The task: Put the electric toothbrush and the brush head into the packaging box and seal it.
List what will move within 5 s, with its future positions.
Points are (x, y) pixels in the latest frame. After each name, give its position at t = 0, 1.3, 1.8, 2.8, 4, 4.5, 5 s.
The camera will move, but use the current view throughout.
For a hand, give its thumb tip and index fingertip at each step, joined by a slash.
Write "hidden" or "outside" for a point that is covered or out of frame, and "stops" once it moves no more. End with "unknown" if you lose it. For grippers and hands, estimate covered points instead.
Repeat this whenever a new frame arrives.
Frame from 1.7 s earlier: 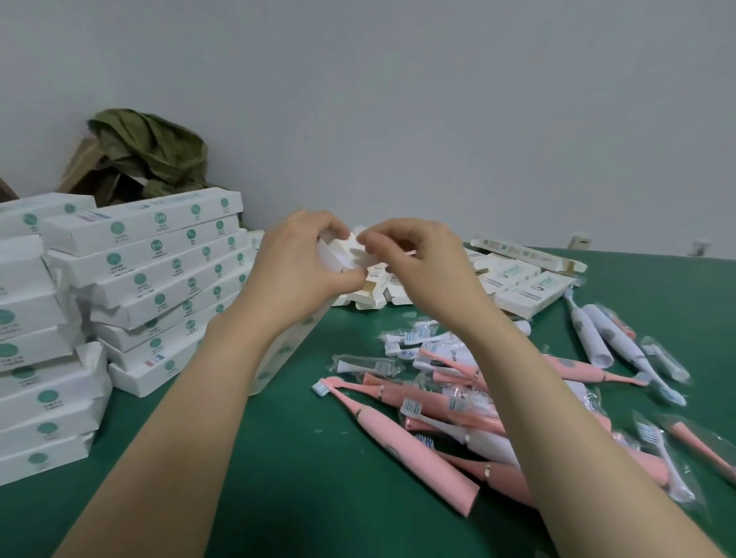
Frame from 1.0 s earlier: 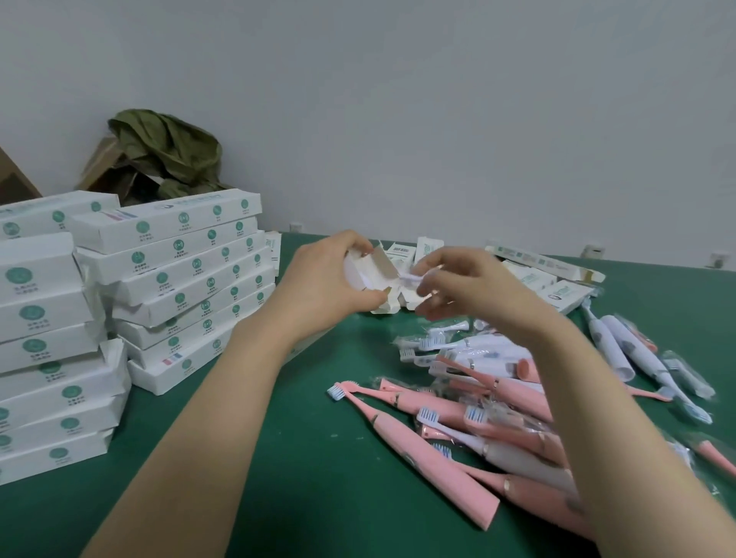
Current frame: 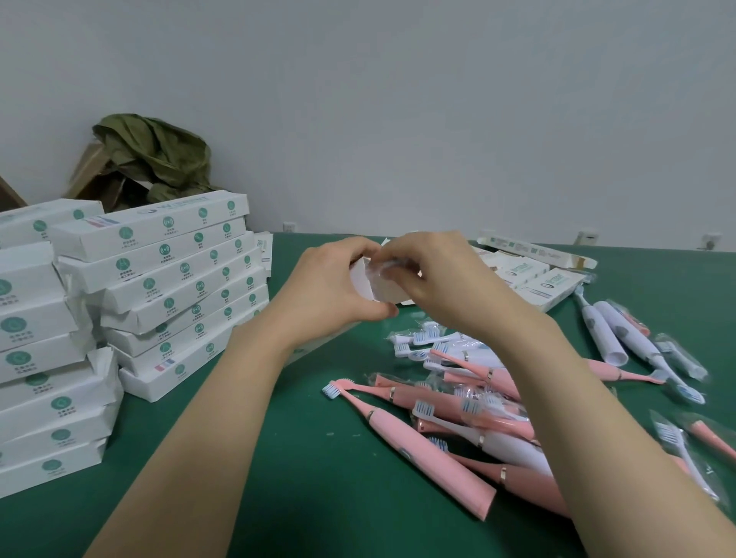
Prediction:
white toothbrush box: (336, 313) (306, 313) (308, 311) (345, 303) (346, 305) (326, 311) (335, 316)
wrapped white brush head: (412, 337) (412, 337) (432, 257) (405, 261) hidden hidden hidden
left hand: (395, 306)/(393, 257) (376, 267)/(358, 213) (378, 273)/(363, 223) (412, 308)/(408, 251) (411, 296)/(396, 222) (407, 277)/(395, 249) (380, 322)/(364, 303)
right hand: (395, 261)/(366, 260) (408, 321)/(397, 318) (429, 230)/(417, 225) (396, 277)/(385, 254) (419, 233)/(404, 245) (405, 256)/(395, 276) (398, 249)/(383, 227)

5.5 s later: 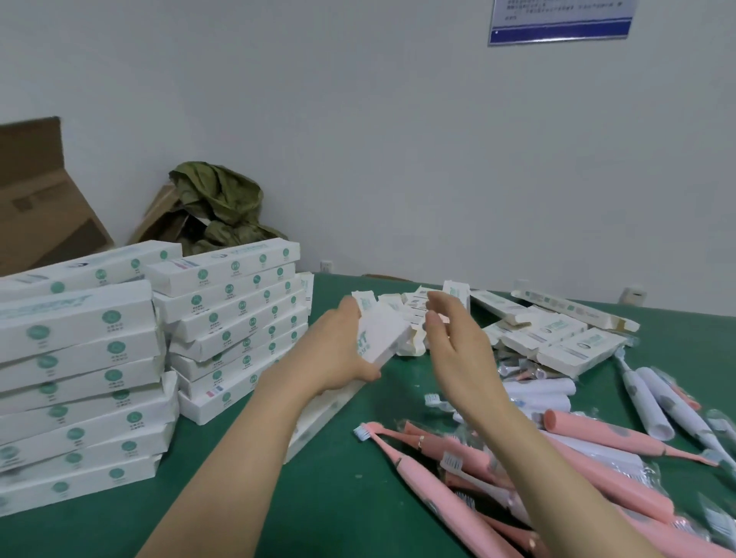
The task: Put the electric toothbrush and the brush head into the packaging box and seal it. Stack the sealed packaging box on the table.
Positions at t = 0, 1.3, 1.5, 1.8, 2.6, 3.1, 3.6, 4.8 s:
white toothbrush box: (343, 374) (250, 431) stops
white toothbrush box: (414, 311) (404, 272) (401, 330) (407, 307) (387, 341) (429, 296) (409, 325) (410, 328)
left hand: (381, 374)/(364, 325) (398, 308)/(370, 262) (399, 346)/(405, 271) (430, 341)/(420, 255) (405, 259)/(406, 236) (471, 310)/(451, 271) (443, 357)/(430, 273) (467, 308)/(457, 292)
right hand: (429, 310)/(421, 288) (470, 341)/(464, 325) (420, 340)/(427, 272) (391, 343)/(393, 298) (401, 324)/(399, 295) (462, 266)/(439, 267) (484, 268)/(482, 255) (465, 266)/(455, 297)

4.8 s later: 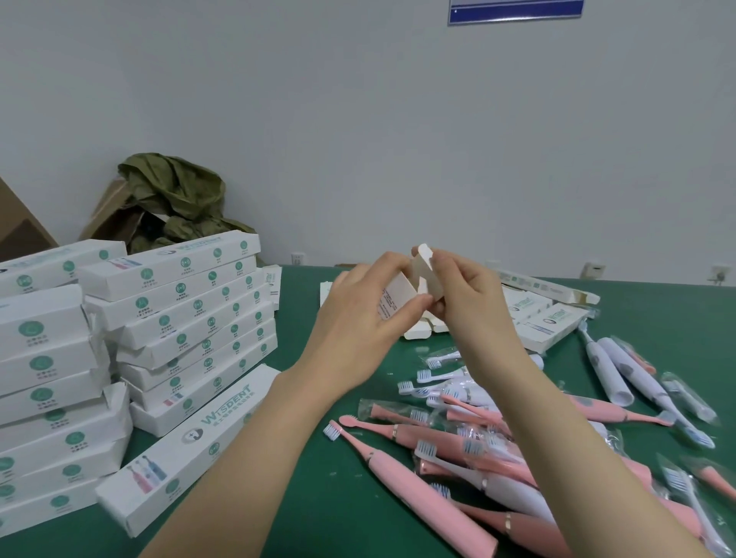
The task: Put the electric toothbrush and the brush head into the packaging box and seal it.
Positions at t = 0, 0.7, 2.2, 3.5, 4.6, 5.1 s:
white toothbrush box: (374, 316) (338, 336) (386, 293) (363, 346) (350, 348) (315, 364)
left hand: (432, 292)/(422, 275) (431, 306)/(396, 271) (321, 276)/(275, 257) (401, 284)/(399, 302) (414, 299)/(403, 251) (368, 285)/(356, 273)
right hand: (429, 249)/(421, 281) (417, 266)/(390, 261) (448, 290)/(445, 295) (419, 269)/(395, 305) (424, 264)/(410, 305) (395, 512)/(439, 485)

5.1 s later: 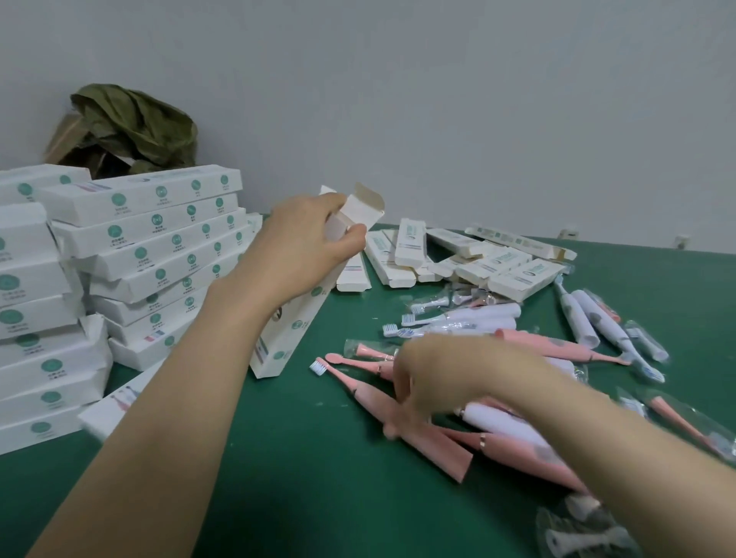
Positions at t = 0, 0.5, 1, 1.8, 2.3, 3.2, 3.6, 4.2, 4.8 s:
white toothbrush box: (304, 299) (310, 296) (318, 285) (333, 309) (310, 298) (335, 309) (327, 312) (320, 307) (328, 301)
pink electric toothbrush: (398, 419) (420, 312) (491, 176) (392, 238) hidden hidden hidden hidden hidden
wrapped pink brush head: (373, 351) (373, 351) (373, 351) (373, 351) (377, 350) (410, 232) (379, 244) hidden hidden
left hand: (360, 220)/(347, 210) (372, 227)/(365, 214) (359, 214)/(358, 191) (403, 251)/(387, 217) (373, 232)/(357, 191) (406, 278)/(403, 251) (397, 270)/(394, 249) (387, 272)/(397, 240) (392, 267)/(391, 210)
right hand: (381, 432)/(422, 409) (419, 317)/(431, 316) (543, 179)/(532, 177) (403, 220)/(400, 220) (363, 337)/(402, 346) (402, 226)/(384, 223) (394, 232)/(383, 232) (386, 228)/(367, 234) (476, 299)/(458, 303)

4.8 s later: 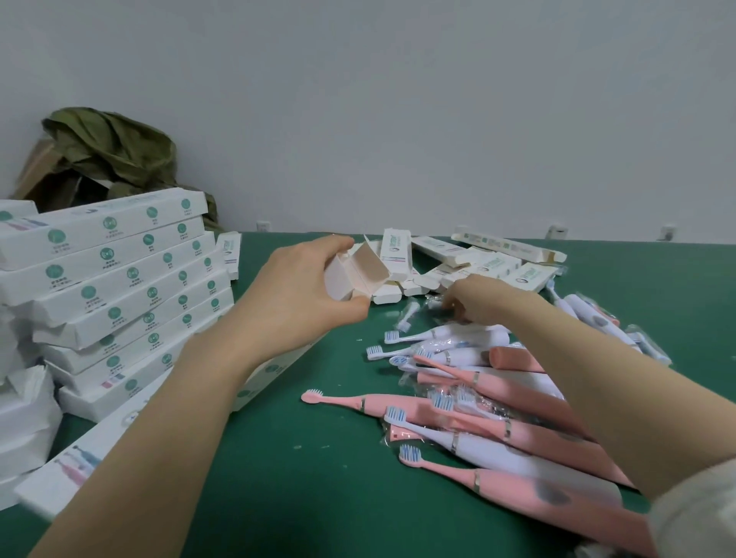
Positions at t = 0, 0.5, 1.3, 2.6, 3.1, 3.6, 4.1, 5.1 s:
white toothbrush box: (299, 334) (305, 327) (307, 333) (314, 335) (338, 276) (339, 300) (344, 281) (110, 428)
wrapped pink brush head: (449, 306) (422, 240) (375, 253) hidden hidden hidden hidden hidden
left hand: (367, 293)/(364, 229) (375, 298)/(369, 235) (383, 299)/(372, 246) (398, 306)/(371, 221) (373, 253)/(362, 251) (375, 307)/(358, 283) (388, 286)/(378, 257) (353, 294)/(325, 277)
right hand: (466, 312)/(447, 317) (420, 228)/(419, 237) (359, 264)/(367, 246) (384, 247)/(381, 255) (372, 222)/(354, 260) (404, 240)/(383, 211) (405, 228)/(396, 201) (415, 326)/(417, 333)

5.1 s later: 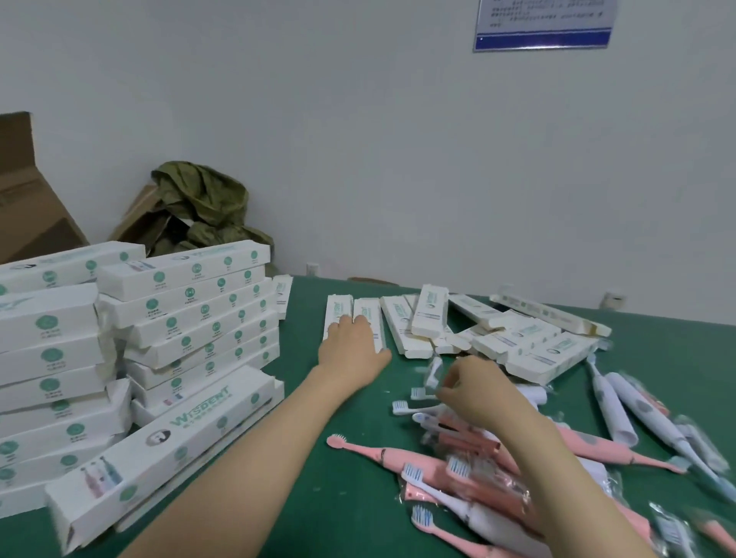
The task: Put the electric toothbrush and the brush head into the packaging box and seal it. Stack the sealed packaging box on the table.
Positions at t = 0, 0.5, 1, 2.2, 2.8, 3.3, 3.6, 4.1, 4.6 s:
white toothbrush box: (369, 319) (372, 315) (365, 338) (391, 306) (388, 301) (376, 279) (384, 306) (367, 326) (393, 332)
left hand: (386, 345)/(363, 326) (370, 319)/(348, 309) (394, 244)/(368, 221) (441, 316)/(405, 255) (433, 312)/(407, 278) (363, 224)/(325, 201) (323, 278)/(276, 256) (417, 335)/(417, 269) (405, 301)/(415, 317)
right hand: (442, 383)/(444, 391) (451, 368)/(448, 378) (358, 329)/(367, 305) (425, 277)/(404, 251) (412, 282)/(398, 254) (427, 313)/(418, 334) (438, 319)/(441, 326) (452, 284)/(430, 309) (433, 291)/(419, 316)

